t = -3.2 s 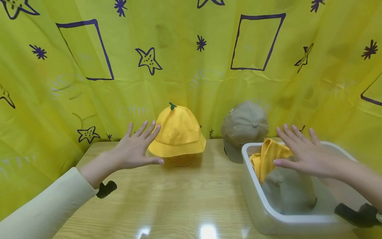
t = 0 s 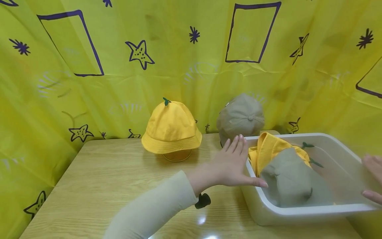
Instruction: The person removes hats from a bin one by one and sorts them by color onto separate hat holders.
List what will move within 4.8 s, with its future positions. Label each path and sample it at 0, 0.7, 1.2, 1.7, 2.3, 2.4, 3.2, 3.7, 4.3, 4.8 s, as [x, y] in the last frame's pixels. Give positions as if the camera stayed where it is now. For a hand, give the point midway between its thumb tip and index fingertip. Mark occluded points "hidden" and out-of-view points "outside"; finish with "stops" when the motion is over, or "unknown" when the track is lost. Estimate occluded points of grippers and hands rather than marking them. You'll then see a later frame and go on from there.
white plastic bin: [310, 179] [310, 178] [308, 178] [301, 180] [295, 179] [294, 180] [278, 182] [269, 181] [259, 182] [252, 182]
left hand: [260, 161] [279, 177] [275, 178] [265, 178] [259, 179] [258, 179] [240, 181] [232, 182] [220, 184] [211, 185]
right hand: [362, 172] [366, 177] [362, 177] [355, 182] [351, 181] [351, 182] [335, 181] [326, 181] [314, 182] [304, 183]

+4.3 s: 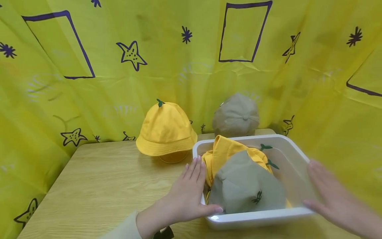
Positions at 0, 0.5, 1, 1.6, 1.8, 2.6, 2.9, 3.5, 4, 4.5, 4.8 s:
white plastic bin: [253, 182] [245, 182] [236, 183] [228, 183] [225, 184] [212, 182] [208, 180] stops
left hand: [216, 185] [207, 186] [194, 188] [185, 189] [182, 189] [168, 188] [162, 185] stops
right hand: [309, 180] [299, 181] [287, 182] [283, 182] [280, 184] [265, 183] [259, 181] [249, 179] [235, 162] [217, 155] [205, 158]

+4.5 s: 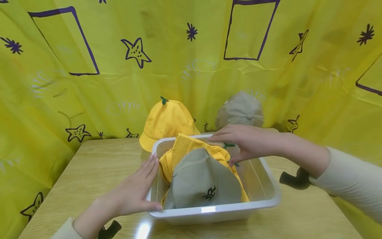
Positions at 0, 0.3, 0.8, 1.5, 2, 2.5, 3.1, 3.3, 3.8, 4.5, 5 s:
gray baseball cap with letter R: [203, 181] [203, 181] [204, 184] [208, 186] [212, 181] [222, 152] [230, 135] [232, 127] [239, 120] [238, 94] [235, 83]
left hand: [163, 184] [163, 184] [163, 184] [164, 183] [163, 183] [163, 182] [171, 176] [179, 166] [208, 145] [193, 109] [190, 101]
right hand: [221, 154] [209, 157] [206, 169] [217, 168] [223, 162] [241, 135] [249, 117] [251, 109] [255, 101] [267, 91] [267, 104]

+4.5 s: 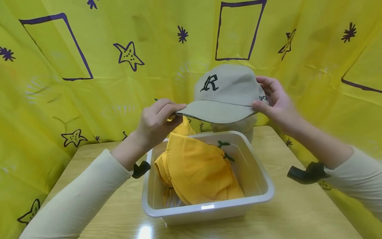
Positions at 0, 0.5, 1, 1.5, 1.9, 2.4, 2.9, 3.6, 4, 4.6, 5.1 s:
gray baseball cap with letter R: [226, 94] [223, 84] [224, 81] [224, 70] [224, 65] [235, 58] [240, 76] [238, 101] [237, 111] [235, 116] [234, 115]
left hand: [184, 110] [180, 102] [185, 99] [202, 85] [216, 79] [228, 80] [233, 94] [235, 120] [237, 130] [237, 139] [227, 144]
right hand: [255, 90] [256, 102] [268, 92] [255, 83] [254, 78] [265, 81] [266, 96] [262, 121] [257, 131] [257, 138] [257, 140]

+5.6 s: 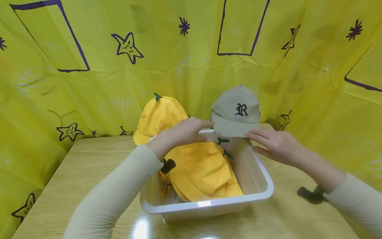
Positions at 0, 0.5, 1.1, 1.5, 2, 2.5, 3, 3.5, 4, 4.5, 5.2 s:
yellow bucket hat with green sprout: [199, 167] [199, 167] [199, 167] [199, 167] [199, 167] [199, 167] [188, 167] [193, 171] [203, 156] [200, 154] [211, 158]
left hand: [215, 132] [202, 130] [191, 133] [181, 149] [171, 166] [167, 181] [165, 184] [166, 184] [167, 183] [177, 143] [188, 136]
right hand: [252, 143] [247, 142] [233, 136] [224, 134] [205, 130] [184, 134] [177, 138] [187, 142] [209, 121] [210, 109] [207, 99]

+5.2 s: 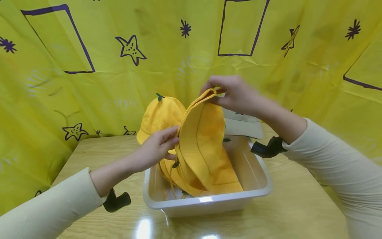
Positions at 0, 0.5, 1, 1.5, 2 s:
yellow bucket hat with green sprout: [201, 138] [190, 105] [187, 100] [186, 101] [184, 87]
left hand: [189, 134] [180, 112] [185, 116] [167, 112] [145, 99]
right hand: [207, 98] [193, 103] [186, 105] [211, 97] [228, 73]

